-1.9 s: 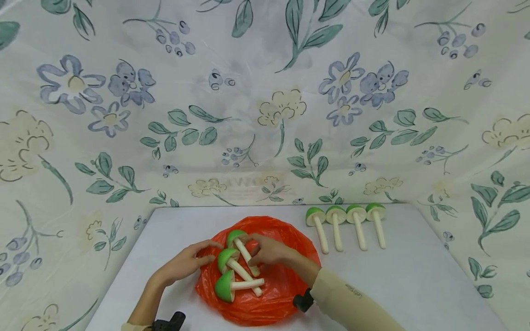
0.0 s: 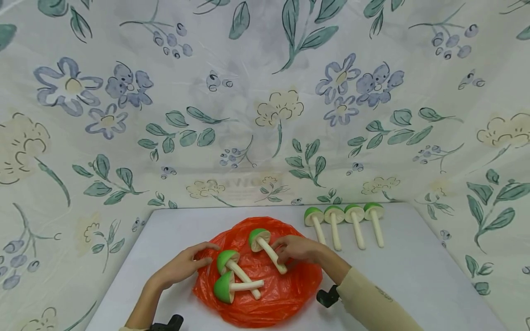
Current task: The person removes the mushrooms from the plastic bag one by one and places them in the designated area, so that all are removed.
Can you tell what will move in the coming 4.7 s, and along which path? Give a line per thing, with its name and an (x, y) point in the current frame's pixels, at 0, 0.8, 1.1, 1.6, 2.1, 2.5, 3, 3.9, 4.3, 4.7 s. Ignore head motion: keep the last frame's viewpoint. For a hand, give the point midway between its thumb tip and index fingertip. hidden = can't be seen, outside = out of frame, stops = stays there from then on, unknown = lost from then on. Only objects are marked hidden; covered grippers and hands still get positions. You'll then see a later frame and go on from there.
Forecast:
green-capped toy mushroom: (267, 248) (294, 241) (300, 241) (318, 234) (338, 224) (356, 218) (368, 215) (369, 238) (357, 249) (352, 256)
right hand: (260, 256) (287, 250) (295, 249) (310, 243) (328, 233) (344, 225) (356, 223) (357, 248) (347, 258) (342, 266)

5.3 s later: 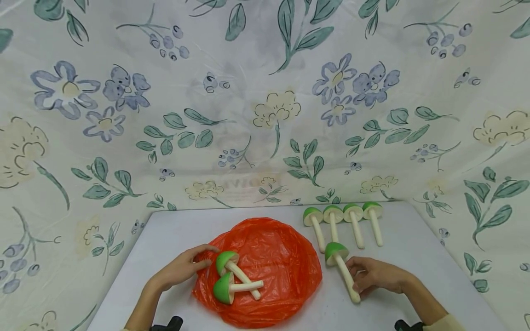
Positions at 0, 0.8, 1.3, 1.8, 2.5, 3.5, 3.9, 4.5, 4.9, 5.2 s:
green-capped toy mushroom: (234, 288) (234, 288) (234, 288) (234, 288) (234, 288) (234, 288) (234, 288) (236, 290) (238, 281) (245, 273)
right hand: (334, 277) (335, 276) (335, 274) (337, 271) (287, 255) (239, 274) (238, 281) (241, 286) (242, 283) (247, 278)

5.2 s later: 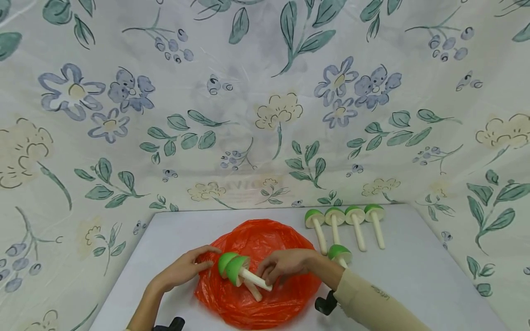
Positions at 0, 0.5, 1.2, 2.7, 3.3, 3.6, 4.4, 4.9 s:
green-capped toy mushroom: (246, 274) (267, 260) (309, 253) (370, 253) (366, 261) (366, 262) (368, 260) (363, 259)
right hand: (249, 279) (268, 268) (306, 263) (360, 263) (356, 270) (355, 270) (357, 272) (352, 269)

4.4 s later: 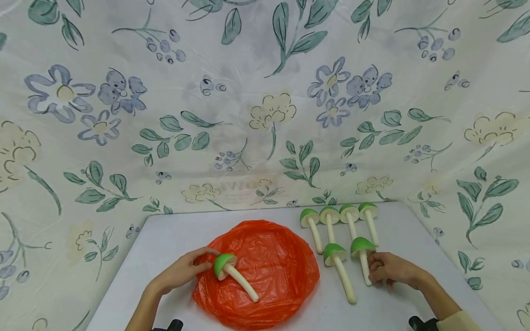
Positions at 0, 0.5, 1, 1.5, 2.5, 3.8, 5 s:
right hand: (352, 270) (347, 267) (348, 267) (354, 262) (266, 263) (232, 278) (235, 276)

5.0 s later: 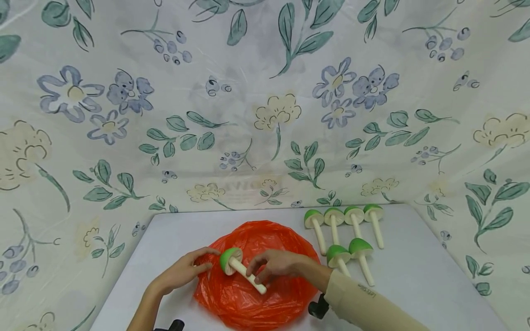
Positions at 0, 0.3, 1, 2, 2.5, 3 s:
green-capped toy mushroom: (240, 268) (247, 263) (298, 238) (371, 238) (389, 250) (389, 262)
right hand: (239, 275) (248, 270) (298, 247) (368, 251) (381, 261) (384, 274)

